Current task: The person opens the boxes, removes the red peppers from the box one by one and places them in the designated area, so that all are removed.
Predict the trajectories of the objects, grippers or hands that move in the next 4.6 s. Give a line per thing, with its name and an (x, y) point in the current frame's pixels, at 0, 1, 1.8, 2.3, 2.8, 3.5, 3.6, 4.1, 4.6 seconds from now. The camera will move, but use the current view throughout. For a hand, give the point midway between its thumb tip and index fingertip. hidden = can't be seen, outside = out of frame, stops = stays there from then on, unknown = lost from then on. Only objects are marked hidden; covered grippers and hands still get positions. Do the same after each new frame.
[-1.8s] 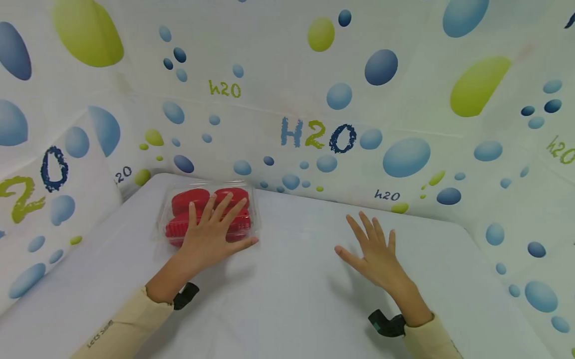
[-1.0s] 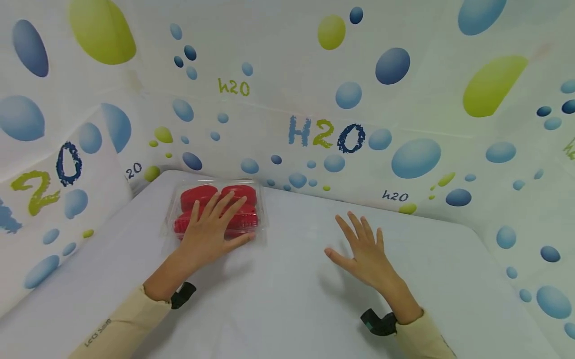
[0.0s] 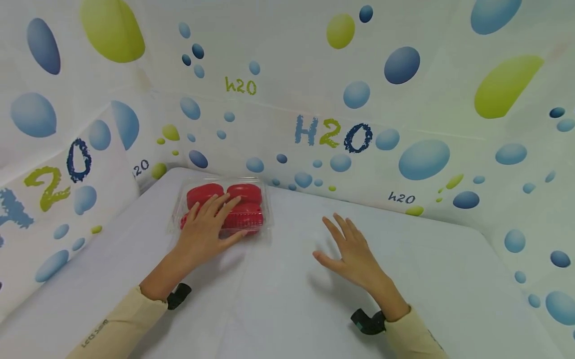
left hand: (233, 217) (224, 219) stops
right hand: (313, 236) (294, 236) (280, 242) (270, 242) (263, 237) (266, 227) stops

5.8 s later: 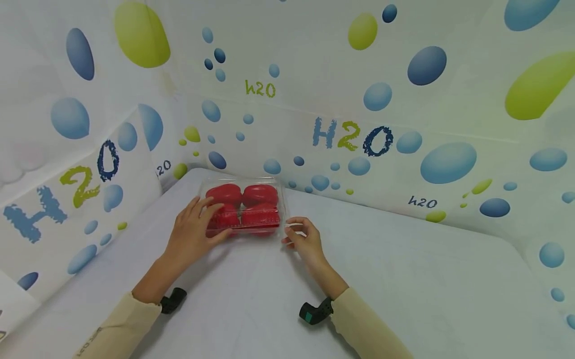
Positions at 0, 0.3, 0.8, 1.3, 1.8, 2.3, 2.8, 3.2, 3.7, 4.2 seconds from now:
left hand: (218, 219) (216, 219) (215, 219) (211, 220) (207, 222) (204, 222) (201, 222) (199, 222) (199, 216) (185, 206)

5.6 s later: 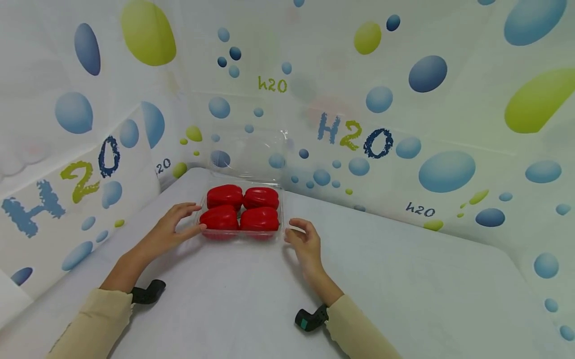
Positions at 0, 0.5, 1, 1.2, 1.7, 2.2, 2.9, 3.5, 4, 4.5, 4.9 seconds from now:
right hand: (283, 225) (283, 222) (273, 222) (268, 221) (258, 222) (251, 220) (248, 217) (247, 215) (247, 216) (247, 215) (251, 210)

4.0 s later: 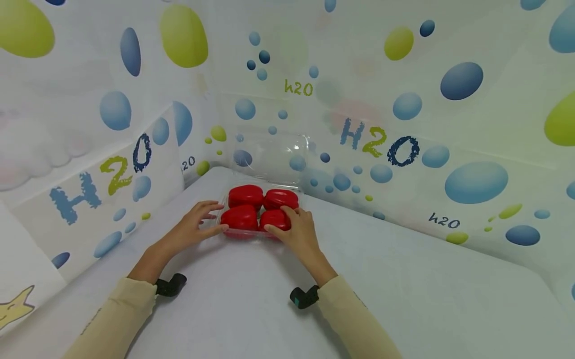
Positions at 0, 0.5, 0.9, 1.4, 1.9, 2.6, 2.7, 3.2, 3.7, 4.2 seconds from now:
red bell pepper: (277, 222) (277, 222) (278, 218) (279, 218) (280, 218) (283, 212) (285, 211) (296, 210) (304, 208) (311, 208)
right hand: (267, 217) (268, 216) (272, 211) (273, 212) (274, 211) (279, 205) (282, 205) (290, 203) (298, 200) (305, 199)

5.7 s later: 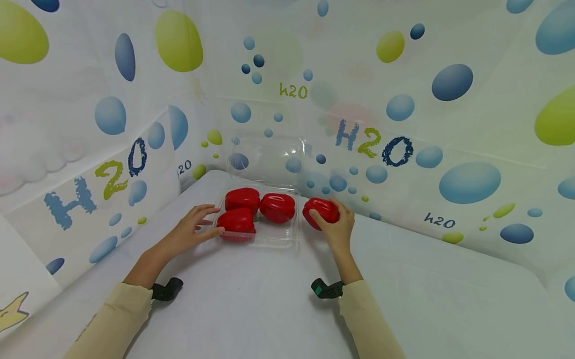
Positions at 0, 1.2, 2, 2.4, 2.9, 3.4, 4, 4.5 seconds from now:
right hand: (316, 206) (311, 212) (313, 212) (312, 209) (306, 206) (296, 208) (289, 208) (278, 215)

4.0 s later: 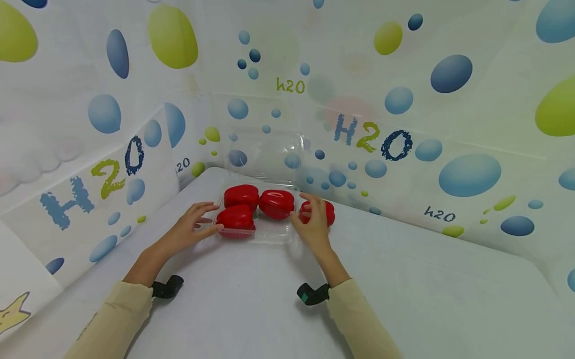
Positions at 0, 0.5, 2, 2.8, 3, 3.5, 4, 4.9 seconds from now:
right hand: (288, 205) (277, 212) (250, 216) (240, 217) stops

